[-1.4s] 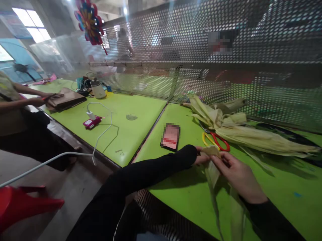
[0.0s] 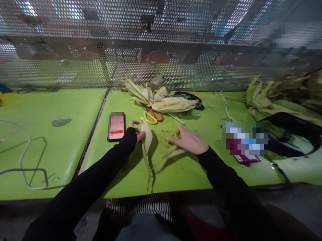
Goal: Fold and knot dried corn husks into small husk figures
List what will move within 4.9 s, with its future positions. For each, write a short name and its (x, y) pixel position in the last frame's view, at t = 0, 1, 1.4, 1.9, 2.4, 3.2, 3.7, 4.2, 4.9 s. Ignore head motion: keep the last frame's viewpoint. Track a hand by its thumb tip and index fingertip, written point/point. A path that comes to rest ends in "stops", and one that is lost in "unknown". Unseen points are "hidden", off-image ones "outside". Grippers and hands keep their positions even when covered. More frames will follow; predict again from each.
broad pale corn husk bunch: (175, 153) (152, 145) (148, 152) (133, 142) (144, 148) (160, 153) stops
narrow corn husk with thin tail: (146, 144) (163, 161) (154, 171) (151, 143) (169, 153) (163, 162) stops
pale corn husk leaf: hidden hidden hidden hidden hidden hidden (174, 107) (171, 116) (172, 117)
cluster of dried corn husks: (158, 100) (158, 100) (158, 100) (158, 100) (158, 100) (159, 97) (164, 99) (168, 101) (164, 101)
left hand: (145, 133)/(139, 125) (151, 129)/(152, 128) (151, 129)/(147, 133) (132, 114)/(129, 121) (141, 123)/(138, 128) (153, 112)/(154, 105) (165, 110)/(164, 104) (166, 107)/(164, 106) (166, 103)/(164, 105)
right hand: (167, 137)/(175, 135) (153, 128)/(157, 125) (148, 131)/(152, 132) (152, 132)/(156, 128) (151, 127)/(149, 133) (173, 100)/(171, 101) (173, 109)/(174, 107) (172, 119)/(171, 120) (169, 118)/(166, 121)

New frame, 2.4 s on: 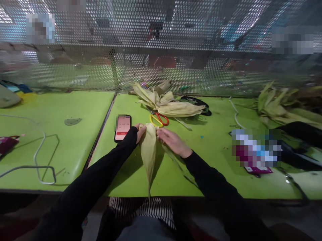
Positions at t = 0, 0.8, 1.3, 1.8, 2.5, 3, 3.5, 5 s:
broad pale corn husk bunch: (149, 150) (165, 157) (165, 157) (165, 157) (165, 157) (165, 157) (165, 157) (165, 152)
narrow corn husk with thin tail: (174, 157) (168, 166) stops
pale corn husk leaf: hidden hidden (180, 112) (177, 120) (178, 121) (173, 140) (191, 115) (163, 156)
cluster of dried corn husks: (166, 104) (165, 101) (171, 104) (174, 106) (170, 105) (163, 100) (170, 98) (162, 102)
left hand: (148, 125)/(144, 130) (160, 116)/(160, 108) (171, 114)/(171, 108) (173, 111)/(171, 110) (172, 107)/(170, 109) (165, 102)/(163, 104) (169, 98)/(168, 107) unknown
right hand: (157, 130)/(154, 136) (179, 104)/(178, 105) (180, 113)/(181, 111) (178, 123)/(177, 124) (175, 122)/(172, 125) (179, 129)/(176, 127) (198, 119)/(187, 120) (159, 126)/(161, 129)

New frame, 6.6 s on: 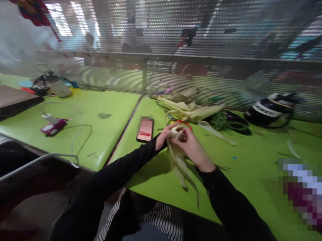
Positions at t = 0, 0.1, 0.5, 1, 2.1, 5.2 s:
broad pale corn husk bunch: (178, 155) (183, 159) (184, 157) (187, 153) (184, 153) outside
pale corn husk leaf: (176, 161) (178, 166) (180, 162) (184, 157) (182, 157) (170, 153)
left hand: (175, 128)/(178, 126) (175, 127)/(179, 127) (188, 138)/(184, 128) (181, 134)/(184, 134) (187, 141)/(185, 134) (174, 130)/(173, 131)
right hand: (169, 137)/(174, 129) (171, 137)/(175, 131) (186, 135)/(191, 135) (188, 134)/(195, 136) (185, 138)/(184, 134) (257, 149)/(248, 146)

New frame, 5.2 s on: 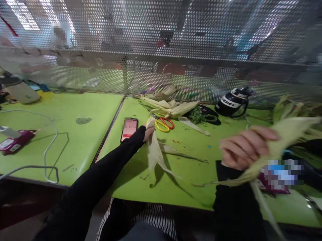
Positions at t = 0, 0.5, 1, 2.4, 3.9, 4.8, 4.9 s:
broad pale corn husk bunch: (274, 146) (244, 164) (167, 161) (168, 157) (147, 125) (160, 139) (160, 136)
right hand: (222, 137)/(215, 135) (231, 135)/(217, 144) (160, 140)/(160, 135) (160, 140)/(159, 139) unknown

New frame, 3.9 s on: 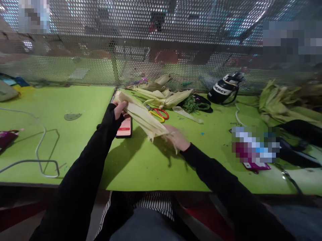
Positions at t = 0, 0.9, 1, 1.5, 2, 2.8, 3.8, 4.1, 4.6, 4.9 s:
broad pale corn husk bunch: (142, 116) (155, 130) (155, 127) (147, 125) (148, 124) (161, 143) (164, 144) (164, 138) (162, 135) (156, 127)
left hand: (129, 101)/(127, 101) (145, 115)/(142, 116) (143, 113)/(140, 113) (140, 107)/(144, 111) (138, 107)/(141, 107) (153, 116)/(147, 117) unknown

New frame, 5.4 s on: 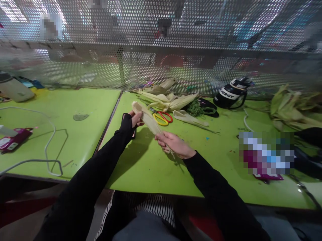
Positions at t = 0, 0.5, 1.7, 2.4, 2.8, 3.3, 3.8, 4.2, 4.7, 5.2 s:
broad pale corn husk bunch: (149, 122) (152, 113) (147, 106) (148, 108) (149, 107) (172, 104) (163, 104) (152, 88) (156, 98) (153, 101)
red and yellow scissors: (162, 117) (162, 117) (162, 117) (162, 117) (162, 117) (162, 117) (162, 117) (160, 118) (185, 133) (181, 130)
left hand: (143, 112)/(143, 112) (160, 123)/(162, 129) (153, 118)/(148, 123) (154, 120)/(151, 125) (151, 122)/(151, 126) (174, 119)/(177, 123) (162, 114)/(164, 116) (153, 103)/(151, 106) (150, 113)/(150, 114) (148, 115)/(148, 116)

